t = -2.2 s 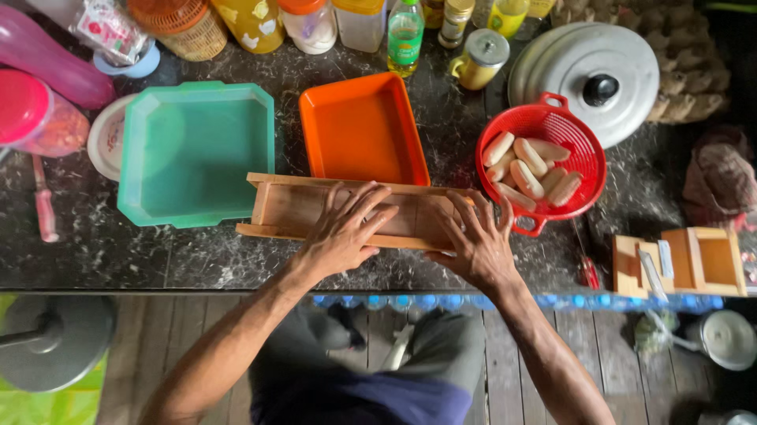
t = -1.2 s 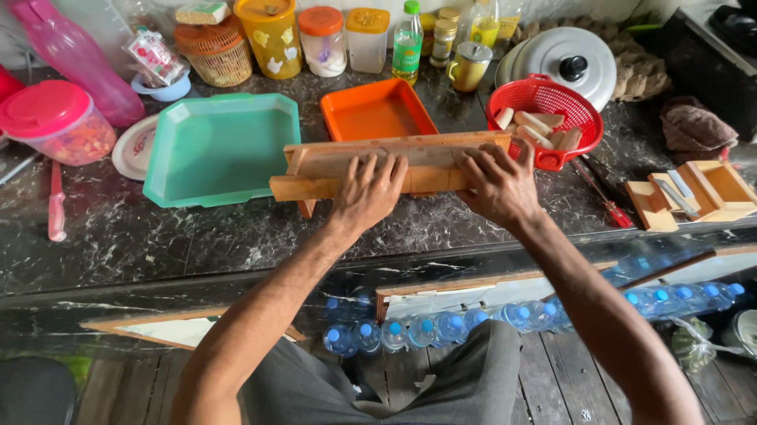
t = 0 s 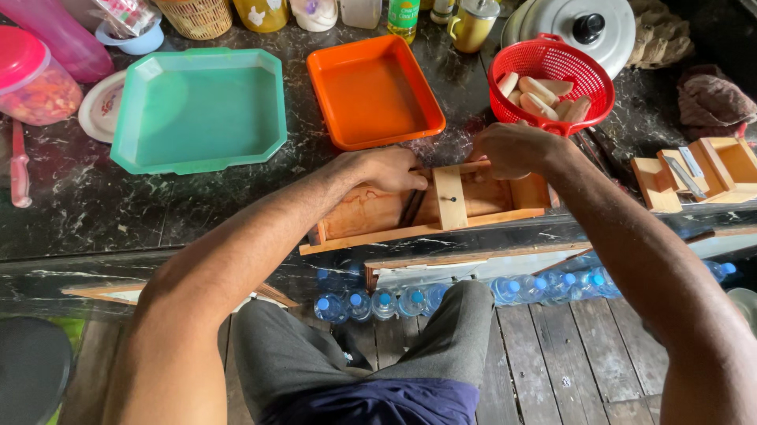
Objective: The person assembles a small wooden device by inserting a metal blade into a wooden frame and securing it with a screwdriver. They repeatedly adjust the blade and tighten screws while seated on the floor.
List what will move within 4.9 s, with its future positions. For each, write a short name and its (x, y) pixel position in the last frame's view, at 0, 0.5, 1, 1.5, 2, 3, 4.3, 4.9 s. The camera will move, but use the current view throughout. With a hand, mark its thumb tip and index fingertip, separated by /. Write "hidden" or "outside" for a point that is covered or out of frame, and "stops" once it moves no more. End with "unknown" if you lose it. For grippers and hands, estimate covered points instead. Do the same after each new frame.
dark steel blade: (684, 176) (684, 176) (684, 176) (684, 176) (694, 174) (718, 171) (506, 156) (423, 156)
left hand: (424, 187)/(414, 176) (422, 181)/(412, 175) (418, 176)/(406, 171) (462, 166)/(465, 156) (588, 184)/(589, 174) (703, 167)/(720, 139) (482, 167)/(476, 110) (409, 150)/(402, 112)
right hand: (477, 179)/(466, 166) (471, 175)/(472, 166) (466, 168)/(466, 157) (506, 152)/(491, 125) (683, 167)/(674, 150) (751, 194)/outside (549, 163)/(569, 147) (452, 169)/(457, 146)

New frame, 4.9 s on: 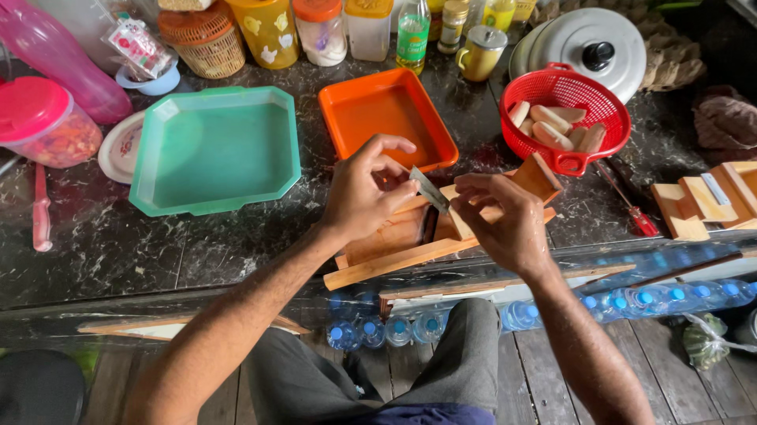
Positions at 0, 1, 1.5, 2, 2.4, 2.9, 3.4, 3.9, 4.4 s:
dark steel blade: (429, 190) (433, 217) (432, 222) stops
left hand: (415, 186)/(407, 149) (426, 197)/(430, 197) (425, 199)/(427, 191) (427, 198)/(431, 182) (424, 201)/(424, 183) (423, 210)/(416, 178) (418, 211)/(416, 199) (428, 215)/(415, 201) (431, 214)/(412, 200)
right hand: (458, 203)/(462, 181) (452, 196)/(450, 185) (450, 202)/(442, 188) (446, 202)/(442, 185) (442, 209)/(436, 191) (448, 215)/(449, 187) (444, 229)/(456, 203) stops

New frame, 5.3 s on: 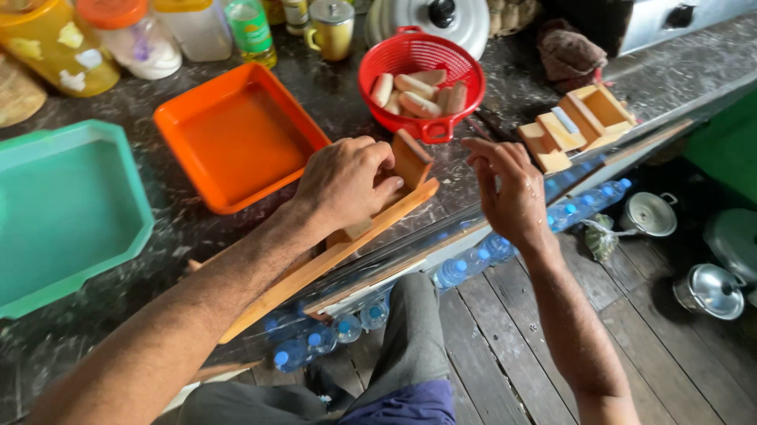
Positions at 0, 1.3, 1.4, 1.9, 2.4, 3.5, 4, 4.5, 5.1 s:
long wooden slicer frame: (322, 242) (322, 242) (322, 242) (322, 242) (325, 221) (332, 221) (331, 221) (325, 225) (332, 221)
small silver-white blade: (564, 120) (570, 105) (571, 106) (509, 127) (334, 208) (342, 213) (336, 212) (335, 213) hidden
left hand: (399, 183)/(383, 170) (496, 136)/(485, 127) (494, 136)/(482, 128) (337, 139)/(340, 134) (285, 210)/(286, 202) (293, 222)/(296, 223) (297, 233)/(298, 227) (297, 245)/(294, 235) (288, 231)/(281, 231)
right hand: (481, 159)/(469, 141) (565, 112)/(566, 106) (571, 110)/(571, 105) (513, 126)/(510, 109) (346, 193)/(339, 181) (354, 199)/(349, 187) (353, 195)/(346, 183) (356, 184)/(352, 174) (317, 228)/(313, 211)

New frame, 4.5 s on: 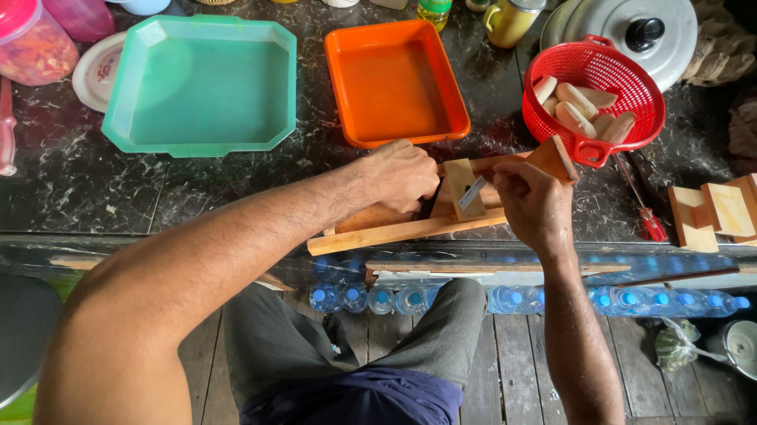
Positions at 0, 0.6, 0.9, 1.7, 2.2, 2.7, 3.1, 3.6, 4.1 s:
left hand: (410, 206)/(411, 197) (406, 190)/(400, 188) (411, 187)/(403, 188) (398, 181)/(398, 181) (403, 190)/(403, 188) (421, 208)/(402, 181) (422, 210)/(405, 188) (415, 206)/(410, 185) (414, 207)/(408, 186)
right hand: (498, 174)/(498, 164) (437, 199)/(440, 183) (446, 194)/(455, 196) (443, 209)/(437, 187) (432, 193)/(426, 186) (436, 203)/(452, 188) (445, 203)/(456, 204) (435, 200)/(430, 190) (435, 204)/(431, 195)

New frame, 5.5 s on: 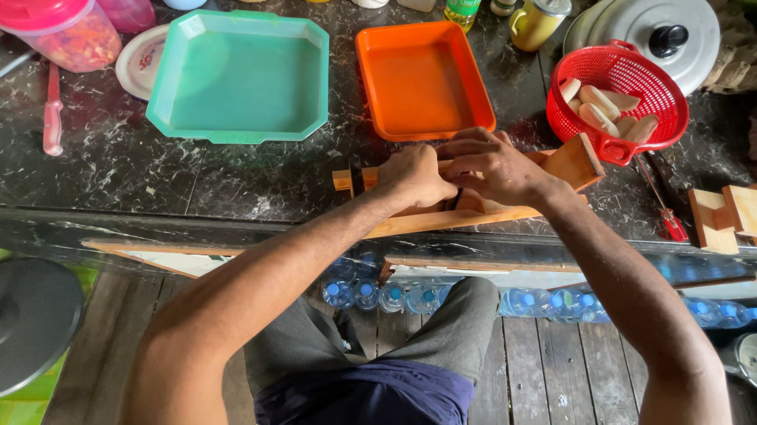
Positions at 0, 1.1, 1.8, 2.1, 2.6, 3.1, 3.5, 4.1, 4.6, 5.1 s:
dark steel blade: hidden outside outside outside (730, 241) (704, 242) (686, 244) (645, 251) (646, 244) (702, 260)
left hand: (451, 193)/(431, 175) (684, 201)/(667, 190) outside outside (738, 259)/(742, 223) (704, 235)/(693, 231) (676, 237)/(672, 227) (634, 272)/(648, 261) (647, 266)/(659, 251) (717, 251)/(732, 238)
right hand: (458, 188)/(446, 175) outside outside outside (740, 272)/(721, 244) (753, 274)/(708, 250) (678, 250)/(704, 234) (630, 264)/(654, 237) (620, 274)/(649, 244) (710, 271)/(690, 269)

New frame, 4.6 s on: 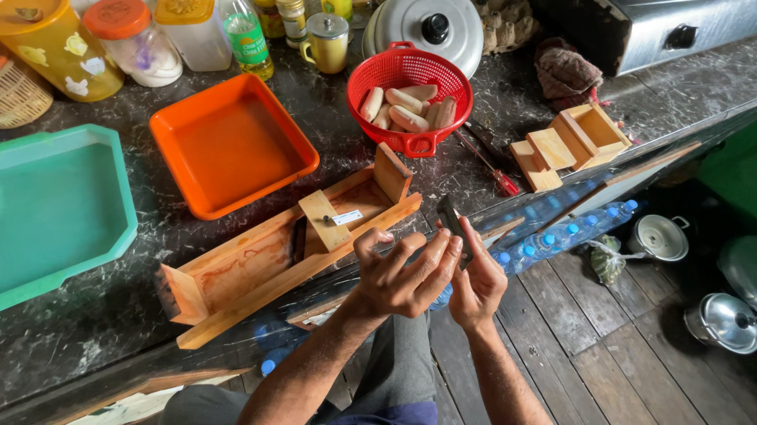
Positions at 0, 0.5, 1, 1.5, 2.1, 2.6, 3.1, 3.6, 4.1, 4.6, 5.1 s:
dark steel blade: (454, 230) (516, 215) (551, 153) (544, 154) (544, 154) (544, 154) (544, 154) (544, 154) hidden hidden hidden
small silver-white blade: (345, 217) (345, 217) (345, 217) (345, 217) (345, 217) (352, 218) (334, 211) (297, 235) (354, 189) (430, 151) (453, 138)
left hand: (452, 256)/(454, 239) (508, 211)/(512, 196) (492, 207)/(489, 206) (490, 212)/(486, 213) (411, 229)/(406, 231) (293, 233)/(283, 231) (268, 266)/(256, 242) (268, 247)/(270, 240) (330, 201)/(326, 196) (419, 152)/(412, 151) (449, 135)/(441, 134)
right hand: (457, 260)/(467, 222) (524, 222)/(514, 224) (566, 166)/(555, 177) (573, 162)/(557, 183) (473, 189)/(474, 203) (351, 229)/(331, 208) (329, 217)/(314, 208) (274, 240)/(263, 226) (420, 130)/(406, 125) (494, 126)/(488, 122) (494, 128)/(500, 134)

